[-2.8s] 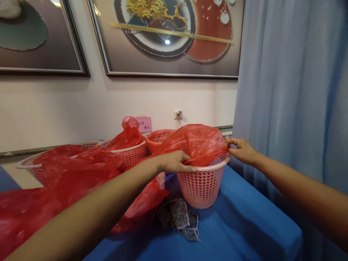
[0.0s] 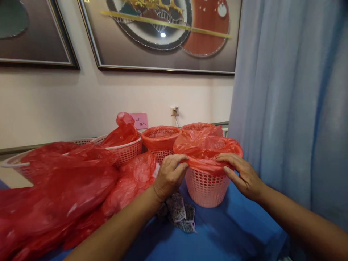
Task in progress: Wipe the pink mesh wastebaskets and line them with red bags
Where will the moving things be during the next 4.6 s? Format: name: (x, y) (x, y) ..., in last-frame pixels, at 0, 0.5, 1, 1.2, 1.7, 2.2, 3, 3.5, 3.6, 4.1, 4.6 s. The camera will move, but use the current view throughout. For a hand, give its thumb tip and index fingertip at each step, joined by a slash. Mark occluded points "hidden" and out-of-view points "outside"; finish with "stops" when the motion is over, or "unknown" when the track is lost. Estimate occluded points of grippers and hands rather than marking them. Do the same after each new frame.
left hand: (185, 168)/(188, 169) (182, 169)/(179, 165) (175, 158)/(173, 159) (177, 160)/(176, 157) (186, 157)/(186, 160) (188, 155)/(185, 159) (178, 152)/(179, 146) (180, 161)/(181, 158) (181, 162)/(182, 159) (178, 160)/(178, 155) (181, 165)/(178, 163)
right hand: (224, 170)/(217, 162) (219, 173)/(213, 167) (231, 171)/(228, 170) (234, 171)/(230, 169) (240, 164)/(237, 162) (211, 168)/(206, 162) (212, 171)/(209, 166) (218, 172)/(214, 160) (224, 172)/(225, 159) (239, 162)/(242, 157) (224, 175)/(220, 161)

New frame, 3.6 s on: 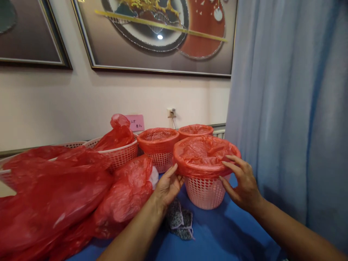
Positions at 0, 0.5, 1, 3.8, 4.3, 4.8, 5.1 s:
left hand: (179, 165)/(180, 162) (176, 164)/(175, 158) (178, 169)/(176, 167) (176, 167)/(174, 166) (180, 168)/(179, 162) (197, 173)/(192, 172) (196, 174)/(193, 173)
right hand: (223, 177)/(224, 162) (237, 166)/(240, 160) (223, 179)/(219, 166) (230, 170)/(227, 164) (229, 172)/(225, 166) (229, 171)/(227, 173) (221, 175)/(212, 158)

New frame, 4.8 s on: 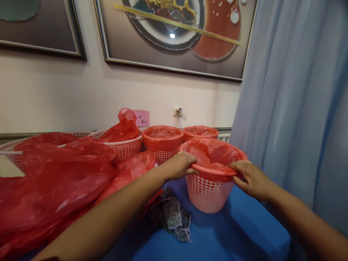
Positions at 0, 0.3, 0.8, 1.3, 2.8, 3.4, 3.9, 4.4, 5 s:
pink mesh wastebasket: (210, 185) (209, 186) (208, 186) (207, 184) (208, 184) (207, 184) (207, 185) (212, 181) (204, 179)
left hand: (200, 175)/(196, 173) (199, 176)/(196, 174) (198, 175)/(198, 158) (183, 166)/(179, 160) (185, 170)/(178, 160) (202, 181)/(194, 174) (202, 180)/(197, 174) (197, 169)/(200, 165) (190, 175)/(192, 170)
right hand: (234, 176)/(231, 178) (226, 180)/(218, 162) (213, 178)/(211, 171) (230, 179)/(227, 166) (227, 178)/(226, 166) (228, 177)/(226, 173) (203, 173)/(206, 173) (240, 169)/(235, 161) (207, 185)/(219, 182)

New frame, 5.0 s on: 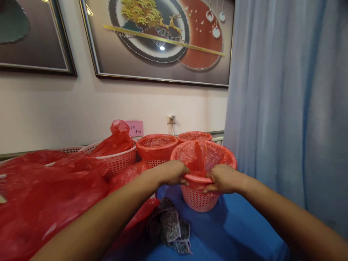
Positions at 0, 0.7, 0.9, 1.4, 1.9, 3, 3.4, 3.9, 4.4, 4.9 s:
pink mesh wastebasket: (201, 186) (195, 185) (197, 185) (200, 181) (197, 186) (201, 184) (198, 183) (195, 182) (195, 181) (192, 186)
red plastic liner bag: (203, 159) (195, 159) (196, 159) (202, 156) (196, 156) (203, 160) (198, 159) (197, 159) (197, 159) (194, 161)
left hand: (187, 182)/(188, 177) (181, 177)/(178, 174) (189, 179)/(183, 175) (197, 187)/(204, 166) (199, 178)/(189, 178) (175, 174)/(172, 165) (175, 177)/(172, 172) (169, 170)/(164, 164) (186, 183)/(188, 169) (172, 174)/(173, 159)
right hand: (204, 191)/(215, 187) (201, 172)/(206, 177) (208, 169)/(210, 172) (206, 169)/(206, 172) (207, 169)/(206, 164) (222, 170)/(217, 168) (227, 174)/(231, 161) (233, 167)/(240, 160) (218, 146)/(215, 145) (229, 159)/(226, 156)

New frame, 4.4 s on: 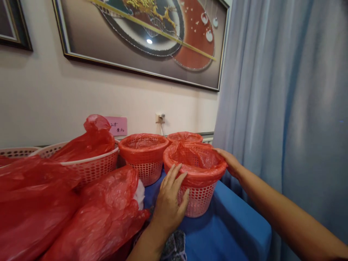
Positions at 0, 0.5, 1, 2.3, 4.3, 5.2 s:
pink mesh wastebasket: (195, 187) (191, 193) (192, 193) (194, 190) (187, 191) (186, 193)
red plastic liner bag: (195, 162) (192, 165) (193, 166) (195, 164) (189, 165) (189, 167)
left hand: (185, 190)/(188, 174) (168, 180)/(169, 163) (167, 179)/(168, 166) (175, 186)/(172, 193) (164, 175)/(160, 162) (164, 178)/(158, 171)
right hand: (215, 149)/(210, 148) (227, 162)/(222, 159) (203, 165)/(209, 165) (226, 170)/(226, 167) (220, 164)/(219, 165) (206, 184)/(202, 172)

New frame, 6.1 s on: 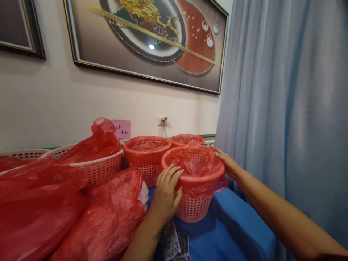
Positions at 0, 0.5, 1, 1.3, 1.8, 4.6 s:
pink mesh wastebasket: (192, 192) (193, 192) (192, 193) (192, 192) (226, 180) (220, 183)
red plastic liner bag: (194, 168) (195, 169) (194, 168) (193, 168) (230, 157) (218, 164)
left hand: (178, 186)/(184, 171) (178, 186)/(183, 169) (167, 184)/(165, 161) (162, 176)/(157, 163) (165, 177)/(162, 165) outside/(159, 235)

